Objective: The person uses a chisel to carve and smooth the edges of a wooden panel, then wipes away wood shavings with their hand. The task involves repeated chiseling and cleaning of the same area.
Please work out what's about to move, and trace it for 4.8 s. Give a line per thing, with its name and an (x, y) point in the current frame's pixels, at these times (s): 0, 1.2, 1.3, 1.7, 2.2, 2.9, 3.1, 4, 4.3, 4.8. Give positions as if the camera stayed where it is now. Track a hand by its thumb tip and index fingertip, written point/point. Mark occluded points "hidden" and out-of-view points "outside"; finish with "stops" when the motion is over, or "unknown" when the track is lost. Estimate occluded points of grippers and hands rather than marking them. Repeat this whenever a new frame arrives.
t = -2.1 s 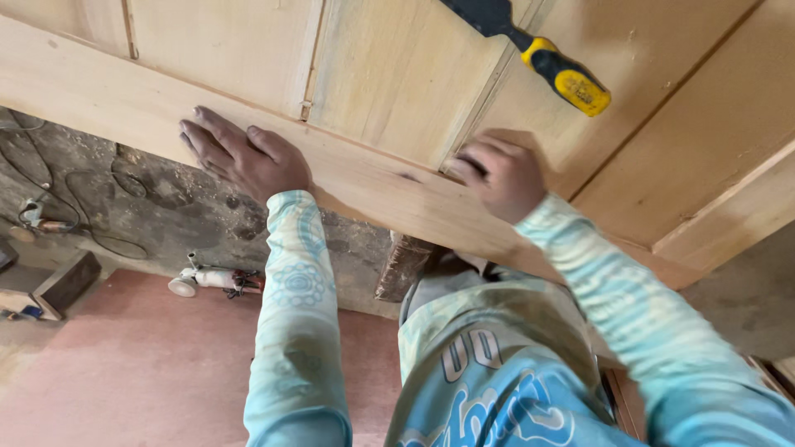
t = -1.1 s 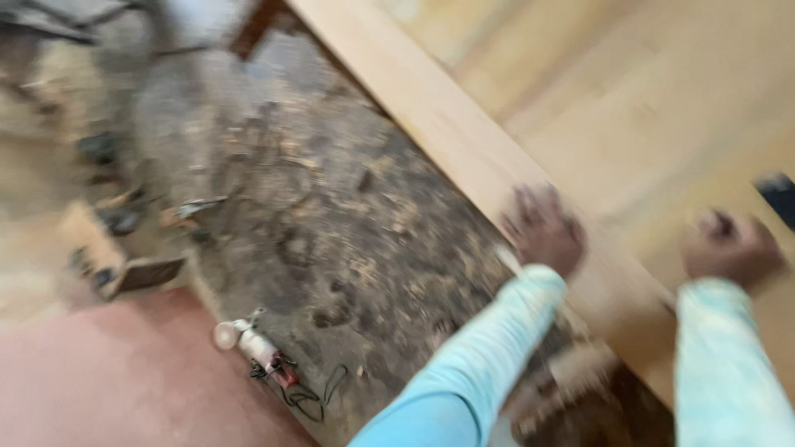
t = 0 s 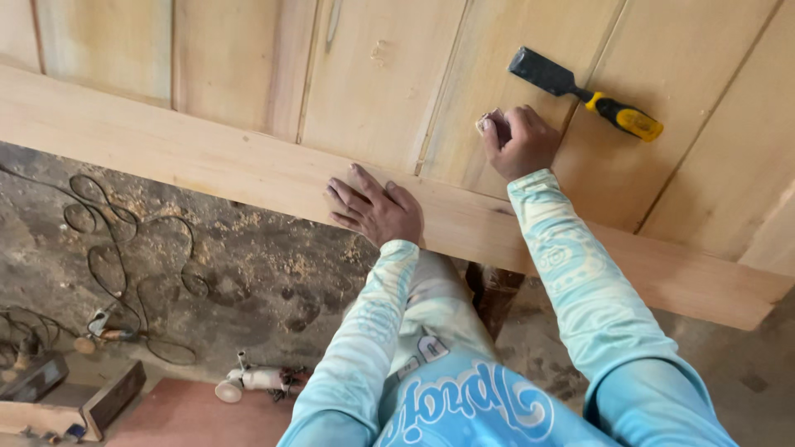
chisel with yellow and black handle: (585, 96) (589, 93) (590, 93) (566, 88) (469, 185) (465, 192) (463, 191) (456, 186) (453, 185) (458, 189)
folded maroon sandpaper: (498, 125) (467, 65) stops
left hand: (390, 187)/(350, 168) (398, 196)/(373, 172) (397, 198)/(378, 174) (393, 199)/(378, 174) (452, 181)/(459, 162) (448, 171)/(450, 153) (446, 170)/(447, 151) (439, 176)/(442, 156) stops
right hand: (485, 124)/(501, 130) (574, 125)/(608, 97) (583, 126)/(597, 121) (577, 124)/(577, 124) (509, 224)/(505, 201) (510, 231)/(513, 212) (510, 229)/(512, 210) (493, 222)/(493, 202) (490, 219)/(485, 197) (508, 213)/(510, 199)

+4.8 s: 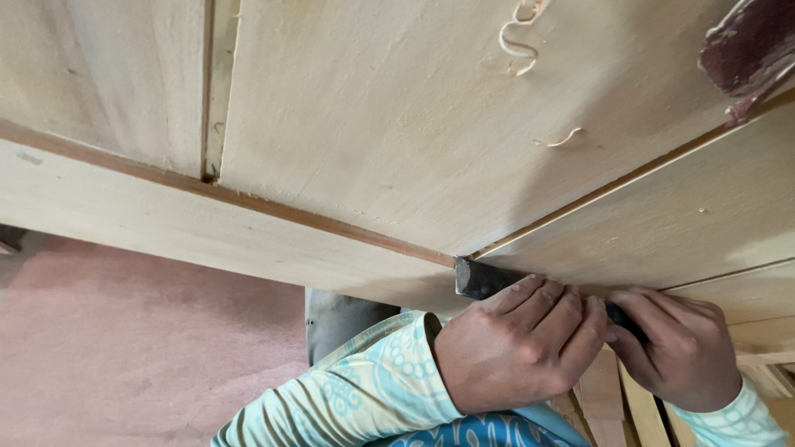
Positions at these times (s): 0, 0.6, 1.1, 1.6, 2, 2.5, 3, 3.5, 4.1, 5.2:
chisel with yellow and black handle: (565, 298) (565, 297) (564, 302) (559, 301) (550, 301) (535, 298) (522, 298) (508, 292) (486, 293) (454, 290)
left hand: (576, 331)/(590, 298) (580, 336)/(592, 304) (576, 342)/(591, 312) (570, 345)/(584, 314) (564, 344)/(573, 311) (549, 347)/(557, 310) (532, 347)/(537, 310) (518, 344)/(518, 307) (494, 343)/(495, 304) (461, 342)/(458, 303)
right hand: (604, 321)/(616, 298) (593, 321)/(610, 297) (586, 321)/(603, 297) (576, 321)/(598, 298) (572, 321)/(588, 297) (558, 318)/(576, 295) (547, 314)/(567, 292) (537, 312)/(553, 287) (520, 310)/(531, 284) (491, 310)/(506, 287)

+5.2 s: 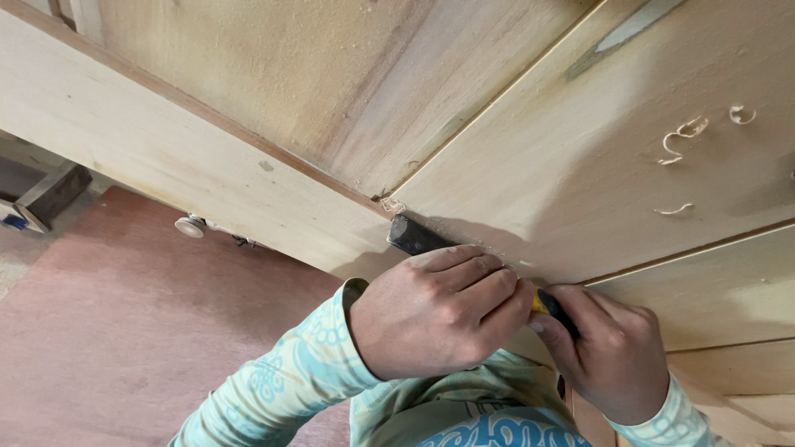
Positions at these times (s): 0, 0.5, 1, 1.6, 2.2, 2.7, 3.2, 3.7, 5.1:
chisel with yellow and black handle: (506, 283) (501, 283) (527, 297) (611, 323) (601, 316) (572, 313) (522, 297) (532, 297) (593, 320)
left hand: (515, 321)/(518, 283) (507, 322)/(518, 280) (529, 331)/(539, 294) (610, 351)/(627, 327) (597, 346)/(615, 320) (566, 346)/(582, 312) (512, 329)/(533, 292) (530, 330)/(541, 296) (587, 351)/(604, 323)
right hand: (533, 314)/(550, 294) (527, 312)/(545, 296) (541, 327)/(561, 306) (616, 348)/(638, 326) (605, 341)/(628, 320) (581, 333)/(604, 310) (540, 315)/(560, 293) (547, 325)/(569, 302) (601, 344)/(621, 322)

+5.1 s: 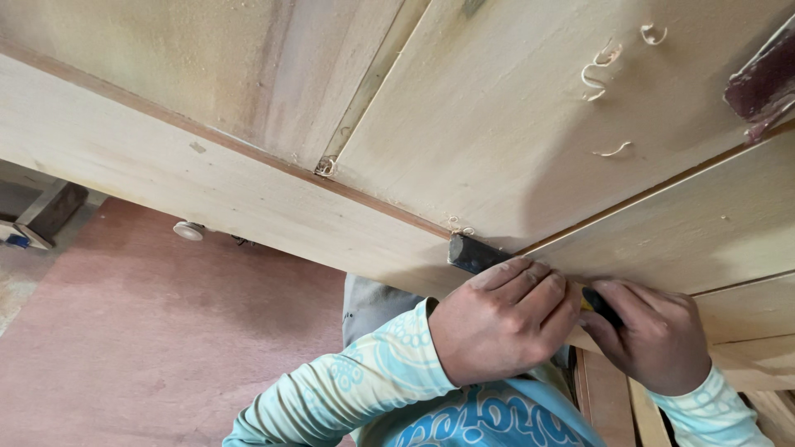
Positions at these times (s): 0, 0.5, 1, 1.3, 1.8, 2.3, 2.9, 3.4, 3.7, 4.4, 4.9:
chisel with yellow and black handle: (556, 287) (513, 270) hidden hidden hidden hidden hidden hidden hidden hidden hidden
folded maroon sandpaper: (764, 84) (764, 84) (764, 84) (764, 84) (784, 58) (437, 289) (428, 304) (419, 318) (413, 327) hidden hidden
left hand: (551, 319)/(565, 288) (512, 306)/(527, 271) (255, 184)/(140, 154) (269, 182)/(162, 147) (316, 197)/(211, 166) (292, 200)/(181, 175) (259, 172)/(141, 133) (246, 175)/(118, 129) (244, 182)/(107, 145) (252, 187)/(122, 144) (264, 182)/(152, 148)
right hand: (579, 311)/(597, 288) (545, 293)/(562, 270) outside outside outside (467, 230)/(453, 210) (360, 207)/(374, 208) (334, 199)/(345, 199) (408, 227)/(420, 232) (348, 182)/(351, 181) (314, 180)/(299, 164)

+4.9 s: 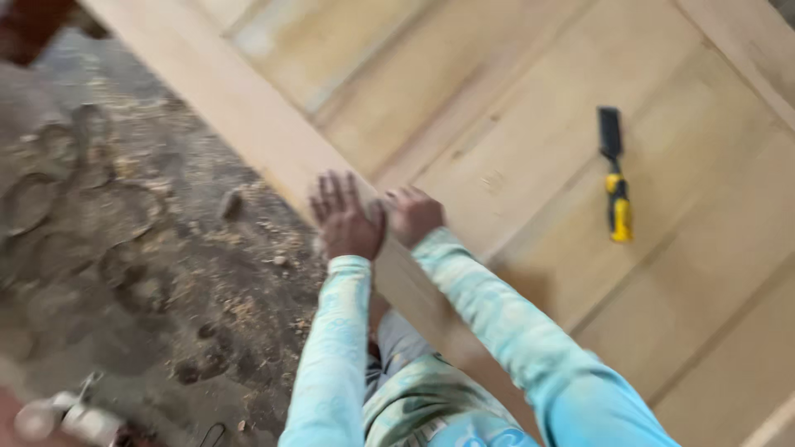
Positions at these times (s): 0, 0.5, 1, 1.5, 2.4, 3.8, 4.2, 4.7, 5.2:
left hand: (379, 198)/(347, 168) (372, 194)/(338, 164) (382, 194)/(347, 162) (382, 193)/(347, 160) (381, 183)/(345, 146) (382, 188)/(351, 151) (385, 185)/(357, 147) (385, 184)/(357, 149) (381, 178)/(355, 148)
right hand: (399, 206)/(397, 197) (402, 206)/(406, 204) (399, 196)/(402, 192) (412, 206)/(415, 203) (441, 230)/(443, 228) (447, 238)/(456, 243) (444, 232)/(452, 234) (448, 239)/(452, 236) (428, 211)/(432, 208)

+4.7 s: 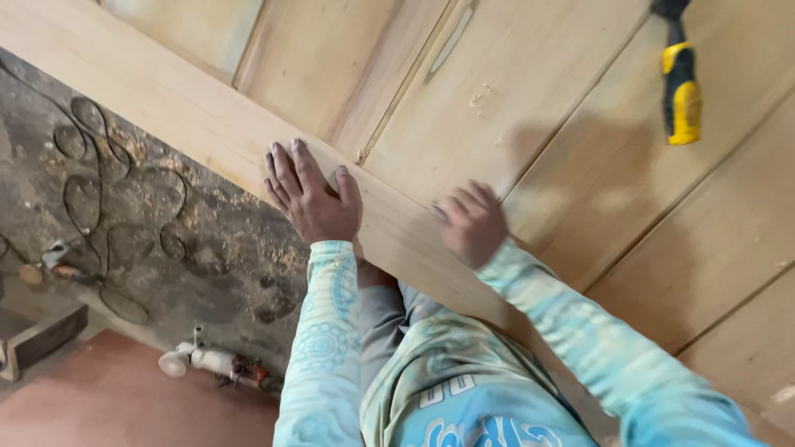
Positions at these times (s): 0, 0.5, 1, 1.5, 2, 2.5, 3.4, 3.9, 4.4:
folded maroon sandpaper: hidden hidden hidden hidden hidden hidden (415, 192) (481, 219) (448, 209)
left hand: (343, 170)/(296, 142) (336, 165)/(294, 141) (331, 157)/(289, 135) (331, 156)/(285, 132) (331, 158)/(287, 134) (330, 157)/(285, 133) (327, 153)/(280, 123) (333, 162)/(290, 129) (331, 164)/(289, 135)
right hand: (435, 211)/(437, 207) (399, 189)/(402, 185) (388, 185)/(388, 179) (364, 171)/(371, 169) (367, 171)/(370, 165) (391, 189)/(392, 183) (432, 208)/(437, 204) (473, 233)/(483, 236) (453, 221)/(463, 221)

